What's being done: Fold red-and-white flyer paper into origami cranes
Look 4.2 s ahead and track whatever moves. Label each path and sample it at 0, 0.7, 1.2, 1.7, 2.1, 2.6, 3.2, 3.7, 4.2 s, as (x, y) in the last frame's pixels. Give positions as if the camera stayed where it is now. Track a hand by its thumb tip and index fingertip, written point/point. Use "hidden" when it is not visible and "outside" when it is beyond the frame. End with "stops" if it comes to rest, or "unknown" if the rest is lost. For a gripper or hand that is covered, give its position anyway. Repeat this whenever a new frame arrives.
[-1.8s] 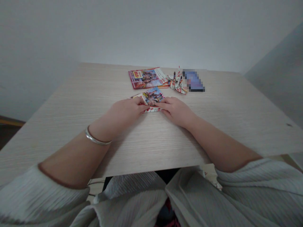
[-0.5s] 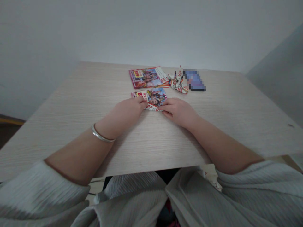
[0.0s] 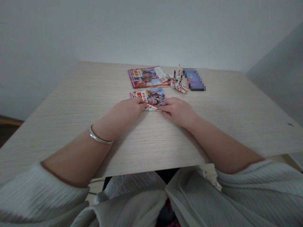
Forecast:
left hand: (139, 109)/(142, 110) (141, 109)/(143, 109) (147, 113)/(150, 106) (153, 116)/(152, 109) (151, 116)/(154, 110) (153, 117)/(153, 108) (156, 118)/(157, 108) stops
right hand: (162, 111)/(158, 112) (162, 110)/(159, 112) (165, 110)/(159, 110) (167, 110)/(163, 113) (168, 109)/(164, 110) (167, 109)/(164, 111) (168, 109)/(165, 111) (166, 107)/(169, 111) (173, 109)/(175, 113)

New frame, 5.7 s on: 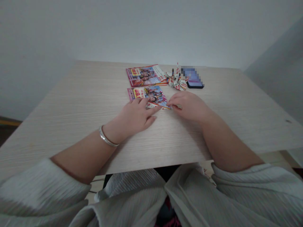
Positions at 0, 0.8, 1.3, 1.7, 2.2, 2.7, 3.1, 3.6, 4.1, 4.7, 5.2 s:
left hand: (155, 116)/(160, 106) (153, 115)/(156, 106) (145, 110)/(144, 111) unknown
right hand: (173, 106)/(167, 108) (169, 110)/(164, 112) (171, 110)/(165, 111) (173, 110)/(167, 112) (176, 109)/(170, 111) (162, 108)/(161, 108) (162, 105)/(161, 107) (164, 105)/(162, 106) (176, 99)/(172, 98) (158, 108)/(159, 111) (171, 104)/(170, 108)

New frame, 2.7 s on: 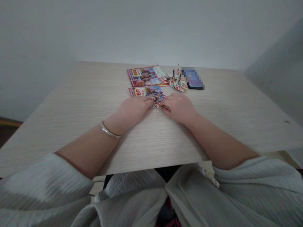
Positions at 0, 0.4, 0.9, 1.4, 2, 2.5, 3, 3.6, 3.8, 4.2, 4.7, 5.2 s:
partly folded colorful flyer: (149, 95) (149, 95) (149, 95) (150, 96) (148, 93) (154, 96) (156, 96) (160, 102) (161, 103) (163, 102) (164, 104) (167, 106)
left hand: (150, 107)/(152, 105) (151, 106)/(149, 105) (153, 105)/(151, 107) (148, 102)/(147, 105) (154, 107)/(151, 108) (141, 102)/(138, 103) (137, 97)/(138, 97) (152, 110)/(151, 111) (148, 109)/(150, 108) (146, 107)/(149, 106) (150, 110)/(152, 111) (153, 114)/(157, 111)
right hand: (162, 108)/(161, 108) (162, 105)/(161, 107) (164, 104)/(162, 106) (176, 99)/(172, 98) (158, 108)/(159, 111) (171, 104)/(170, 107) (169, 107)/(169, 110) (173, 106)/(162, 102) (173, 109)/(164, 107) (173, 113)/(167, 112) (169, 101)/(167, 105) (172, 107)/(174, 109)

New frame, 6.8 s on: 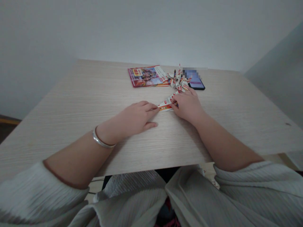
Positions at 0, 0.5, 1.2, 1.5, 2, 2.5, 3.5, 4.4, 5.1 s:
partly folded colorful flyer: (169, 104) (168, 104) (167, 104) (167, 104) (166, 104) (167, 103) (164, 101) (164, 98) (166, 99)
left hand: (156, 123)/(159, 111) (157, 123)/(156, 113) (155, 118)/(149, 118) (151, 114)/(147, 117) (157, 116)/(155, 114) (159, 119)/(155, 115) (155, 116)/(152, 113) (146, 110)/(140, 111) (147, 111)/(143, 111)
right hand: (171, 103)/(172, 105) (165, 105)/(166, 107) (165, 105)/(166, 106) (165, 105)/(166, 106) (164, 104)/(162, 105) (174, 104)/(171, 104) (168, 103)/(162, 104) (161, 109)/(154, 109) (179, 109)/(173, 112)

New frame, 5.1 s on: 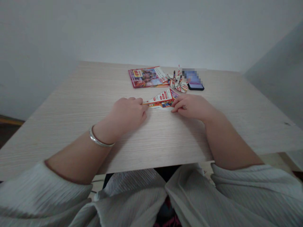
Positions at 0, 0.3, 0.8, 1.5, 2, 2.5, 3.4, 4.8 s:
partly folded colorful flyer: (164, 100) (164, 100) (160, 101) (157, 105) (160, 102) (158, 101) (163, 103) (156, 111)
left hand: (146, 112)/(142, 111) (145, 111)/(140, 112) (147, 109)/(143, 111) (152, 109)/(149, 112) (146, 106)/(144, 110) (147, 106)/(147, 107) (135, 102)/(135, 104) (152, 130)/(158, 96)
right hand: (177, 109)/(172, 112) (181, 109)/(177, 114) (164, 110)/(161, 107) (163, 107)/(159, 108) (177, 101)/(174, 103) (166, 104)/(162, 105) (176, 102)/(174, 102) (162, 114)/(156, 95)

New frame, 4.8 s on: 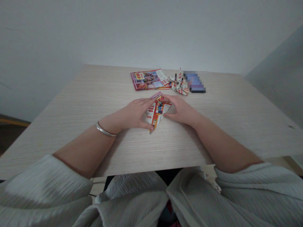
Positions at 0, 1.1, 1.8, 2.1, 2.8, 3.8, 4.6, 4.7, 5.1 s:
partly folded colorful flyer: (157, 112) (160, 108) (158, 107) (157, 100) (157, 104) (158, 100) (159, 102) stops
left hand: (153, 130)/(159, 97) (148, 110)/(151, 112) (146, 110)/(147, 109) (145, 108)/(142, 110) (146, 106)/(143, 97) (146, 107)/(148, 108) (147, 112)/(150, 113) (149, 112)/(151, 113) (153, 113)/(159, 109)
right hand: (163, 115)/(157, 96) (168, 111)/(163, 101) (168, 116)/(154, 112) (171, 106)/(166, 108) (170, 105)/(167, 96) (173, 105)/(164, 105) (167, 111)/(165, 115) (170, 107)/(170, 113) (169, 104)/(169, 107)

